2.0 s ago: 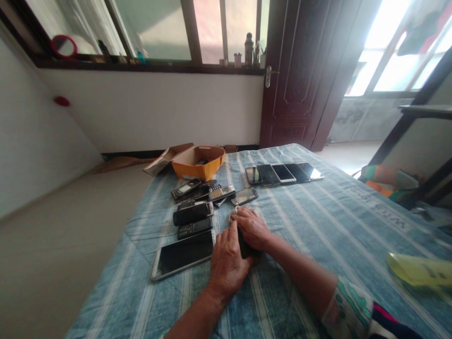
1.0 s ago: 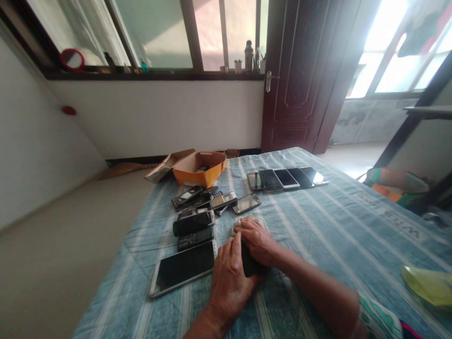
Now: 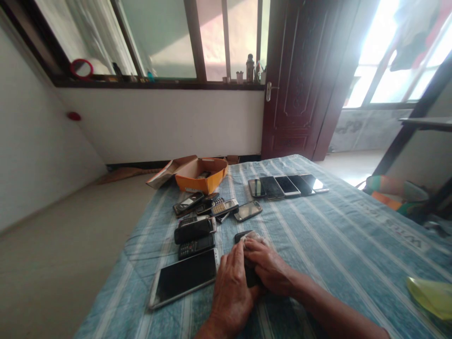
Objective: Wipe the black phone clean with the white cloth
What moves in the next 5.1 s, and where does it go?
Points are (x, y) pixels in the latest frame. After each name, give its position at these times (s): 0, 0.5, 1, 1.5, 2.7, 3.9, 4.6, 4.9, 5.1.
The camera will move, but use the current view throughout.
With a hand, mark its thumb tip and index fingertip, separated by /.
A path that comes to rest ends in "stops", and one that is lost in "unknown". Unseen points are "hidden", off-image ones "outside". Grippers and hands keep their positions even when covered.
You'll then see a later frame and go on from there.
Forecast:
white cloth: (247, 238) (247, 240) (249, 246) (240, 246) (240, 250) (246, 249) (244, 250) (244, 255) (246, 251)
left hand: (251, 279)/(246, 242) (252, 281)/(247, 244) (256, 265)/(244, 238) (242, 248)/(241, 240) (246, 253)/(240, 248) (254, 279)/(241, 245) stops
right hand: (254, 266)/(235, 265) (250, 257)/(238, 258) (252, 252)/(242, 238) (249, 261)/(238, 240) (249, 256)/(246, 264) (254, 254)/(243, 252) (251, 252)/(240, 247) (251, 258)/(238, 246) (249, 261)/(235, 255)

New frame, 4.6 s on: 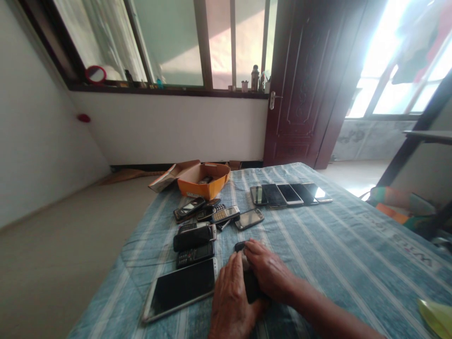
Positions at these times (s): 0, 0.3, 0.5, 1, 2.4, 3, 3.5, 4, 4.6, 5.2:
black smartphone: (250, 275) (249, 276) (250, 276) (251, 277) (256, 272) (262, 271) (262, 269) (259, 267) (252, 263) (251, 258)
white cloth: (245, 261) (245, 266) (247, 262) (240, 247) (253, 221) (277, 244) (273, 244) (269, 243) (263, 257) (272, 282)
left hand: (253, 293)/(241, 254) (255, 291)/(242, 254) (254, 293)/(243, 255) (253, 292)/(241, 254) (259, 301)/(249, 257) (259, 301)/(255, 261) (260, 301)/(254, 261) (256, 295)/(252, 261) (256, 287)/(247, 261) (257, 279)/(248, 256)
right hand: (253, 263)/(240, 257) (252, 269)/(239, 256) (251, 273)/(236, 265) (245, 258)/(238, 260) (252, 241)/(252, 239) (264, 235)/(266, 235) unknown

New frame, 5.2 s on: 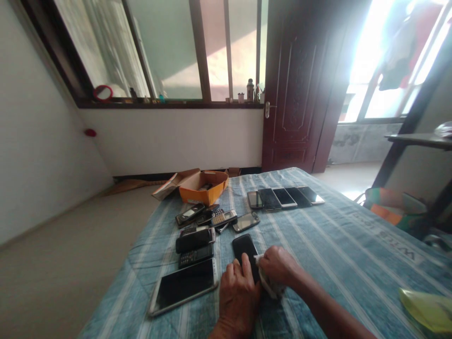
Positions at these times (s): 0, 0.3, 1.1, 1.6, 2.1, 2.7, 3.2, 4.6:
black smartphone: (246, 256) (246, 256) (249, 259) (248, 257) (246, 258) (246, 261) (247, 268) (241, 272)
white cloth: (268, 280) (255, 262) (255, 275) (252, 276) (250, 269) (254, 274) (253, 261) (247, 270)
left hand: (254, 277)/(245, 256) (248, 275)/(241, 251) (238, 285)/(253, 231) (239, 283)/(249, 232) (242, 286)/(247, 238) (246, 290)/(244, 242) (252, 286)/(239, 254) (217, 276)/(224, 264)
right hand: (263, 260)/(266, 272) (262, 263)/(260, 264) (265, 282)/(258, 285) (259, 283)/(253, 285) (256, 277)/(251, 280) (261, 282)/(255, 286) (259, 267)/(254, 269) (251, 280)/(244, 278)

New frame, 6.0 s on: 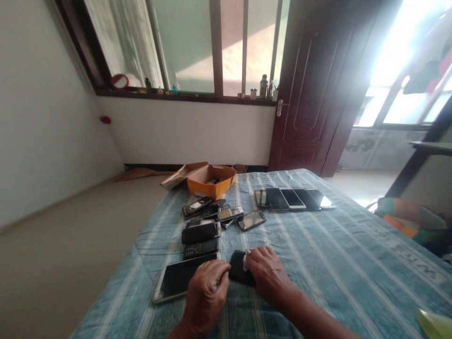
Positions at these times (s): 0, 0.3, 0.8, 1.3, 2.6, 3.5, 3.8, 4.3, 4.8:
black smartphone: (244, 268) (249, 269) (243, 269) (244, 268) (247, 269) (245, 268) (242, 270) (253, 275) (257, 272)
white cloth: (247, 260) (263, 274) (244, 263) (247, 264) (255, 264) (253, 265) (253, 263) (254, 260) (254, 257)
left hand: (224, 269)/(232, 269) (224, 271)/(234, 271) (225, 271)/(236, 272) (227, 272)/(236, 273) (228, 271)/(237, 273) (233, 288)/(242, 244) (238, 280)/(244, 234) (236, 281)/(238, 226) (240, 283)/(239, 229)
right hand: (252, 266)/(247, 269) (268, 281)/(259, 279) (251, 268)/(245, 269) (252, 271)/(247, 273) (260, 273)/(256, 278) (258, 272)/(256, 277) (237, 264)/(232, 257) (239, 255)/(237, 251) (256, 257)/(253, 256)

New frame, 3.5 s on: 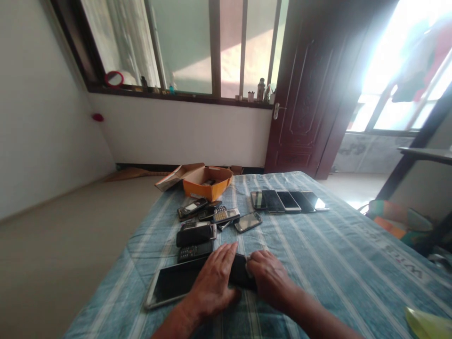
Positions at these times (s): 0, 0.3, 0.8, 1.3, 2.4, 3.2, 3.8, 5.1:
black smartphone: (241, 271) (238, 273) (248, 278) (251, 275) (250, 276) (252, 271) (249, 270) (248, 265)
white cloth: (249, 267) (250, 266) (250, 262) (251, 259) (240, 256) (271, 260) (275, 272) (268, 269)
left hand: (229, 291)/(239, 247) (234, 283)/(240, 236) (232, 284)/(235, 228) (236, 286)/(236, 231) (234, 285)/(238, 232) (236, 284)/(241, 239) (237, 286)/(242, 247) (242, 283)/(244, 253)
right hand: (255, 274)/(253, 279) (233, 267)/(229, 259) (235, 258)/(233, 253) (252, 260)/(249, 259) (241, 255)/(239, 257) (273, 258)/(268, 263) (277, 267)/(275, 277) (278, 283)/(264, 268)

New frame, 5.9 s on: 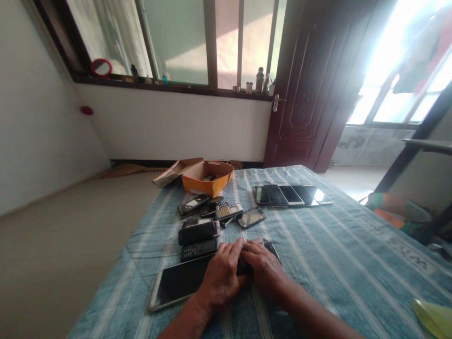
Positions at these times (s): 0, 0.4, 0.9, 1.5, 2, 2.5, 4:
white cloth: (254, 243) (247, 249) (260, 251) (263, 256) (251, 261) (247, 255) (260, 255)
left hand: (245, 274)/(246, 242) (245, 277)/(245, 237) (244, 277)/(244, 238) (247, 279)/(245, 240) (244, 283)/(245, 243) (240, 291)/(244, 240) (243, 290)/(246, 243)
right hand: (250, 261)/(236, 260) (253, 254)/(246, 258) (268, 257)/(255, 250) (275, 270)/(258, 258) (255, 285)/(240, 277) (237, 289)/(226, 285) (265, 274)/(250, 272)

